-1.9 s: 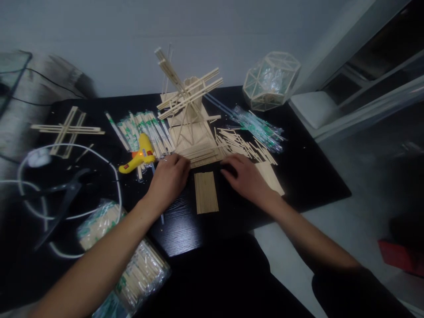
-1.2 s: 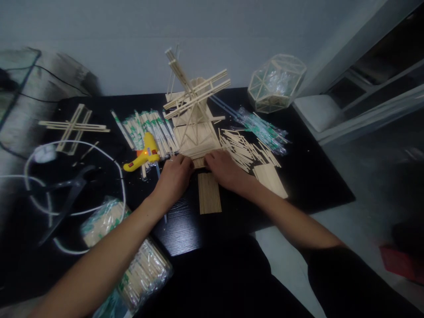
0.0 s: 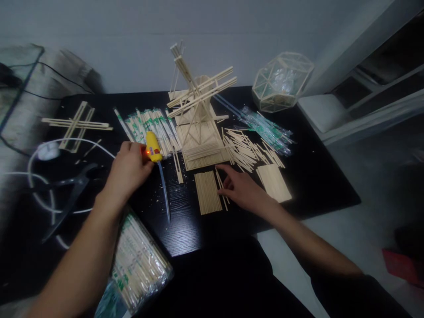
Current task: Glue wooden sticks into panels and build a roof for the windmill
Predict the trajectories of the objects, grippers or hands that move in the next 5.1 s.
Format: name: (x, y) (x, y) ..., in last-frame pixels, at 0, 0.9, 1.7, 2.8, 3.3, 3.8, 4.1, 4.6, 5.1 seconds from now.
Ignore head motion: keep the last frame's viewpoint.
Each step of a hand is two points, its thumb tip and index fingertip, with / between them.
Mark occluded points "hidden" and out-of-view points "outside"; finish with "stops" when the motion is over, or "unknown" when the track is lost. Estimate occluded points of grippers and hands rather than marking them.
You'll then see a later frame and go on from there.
yellow hot glue gun: (152, 149) (167, 146) (168, 153) (175, 160) (174, 160) (178, 165) (181, 170) (184, 175) (184, 175)
thin wooden stick: (223, 185) (215, 164) (218, 158) (225, 176) (218, 164) stops
left hand: (152, 161)/(149, 149) (173, 153)/(170, 160) (176, 156)/(178, 166) (182, 165)/(179, 170) (183, 165)/(179, 171) (185, 169)/(179, 178) (187, 175)/(185, 179) (188, 182)/(187, 184) (188, 182)/(183, 187)
right hand: (220, 191)/(214, 168) (212, 169)/(213, 143) (216, 176)/(220, 135) (222, 181)/(221, 160) (217, 166)/(220, 164) (218, 164)/(218, 160) (218, 163)/(219, 160) stops

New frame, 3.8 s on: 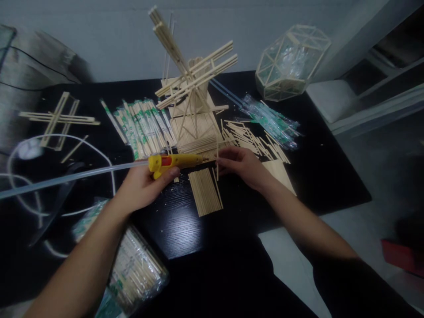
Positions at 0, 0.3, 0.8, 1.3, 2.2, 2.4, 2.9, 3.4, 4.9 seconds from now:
yellow hot glue gun: (170, 163) (174, 169) (178, 175) (177, 175) (176, 174) (176, 174) (169, 162) (170, 162) (183, 171)
thin wooden stick: (217, 160) (217, 160) (218, 162) (218, 161) (218, 161) (218, 161) (223, 185) (218, 187) (222, 178)
left hand: (178, 169)/(172, 178) (181, 174)/(179, 179) (181, 182)/(182, 184) (181, 183)/(177, 188) (181, 182)/(179, 184) (181, 182)/(179, 185) (176, 169)/(172, 177) (175, 169)/(173, 174) (190, 178)/(185, 179)
right hand: (216, 161)/(216, 156) (216, 161)/(217, 157) (217, 161)/(219, 158) (218, 160)/(220, 158) (217, 162)/(220, 159) (217, 161)/(220, 160) (225, 186)/(217, 165) (218, 187)/(213, 174) (228, 182)/(225, 184)

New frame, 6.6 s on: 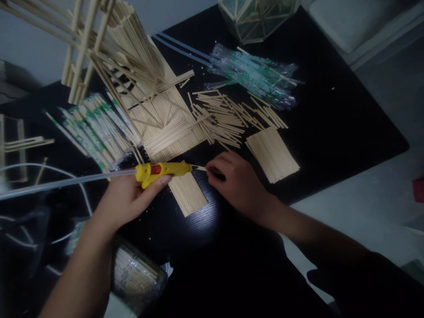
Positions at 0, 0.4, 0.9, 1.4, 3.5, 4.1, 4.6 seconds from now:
left hand: (167, 179)/(161, 182) (161, 178)/(162, 174) (165, 180)/(161, 181) (162, 177)/(151, 187) (160, 179)/(153, 184) (164, 182)/(161, 185) (162, 181)/(157, 186)

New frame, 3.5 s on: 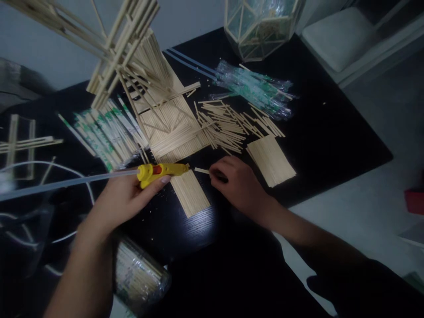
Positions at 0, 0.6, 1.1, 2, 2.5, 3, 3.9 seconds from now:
yellow hot glue gun: (159, 172) (164, 174) (161, 173) (163, 173) (165, 173) (172, 175) (167, 174)

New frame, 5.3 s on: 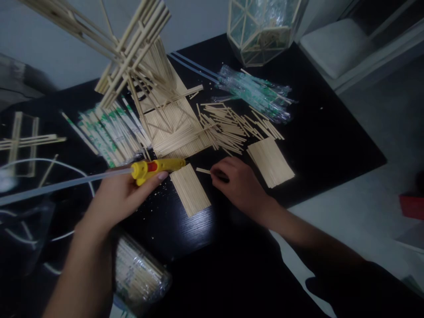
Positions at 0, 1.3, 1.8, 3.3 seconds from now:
yellow hot glue gun: (154, 168) (110, 156) (111, 160) (111, 160)
left hand: (163, 176)/(156, 181) (130, 165)/(126, 154) (197, 169)/(196, 168) (194, 168)/(194, 170)

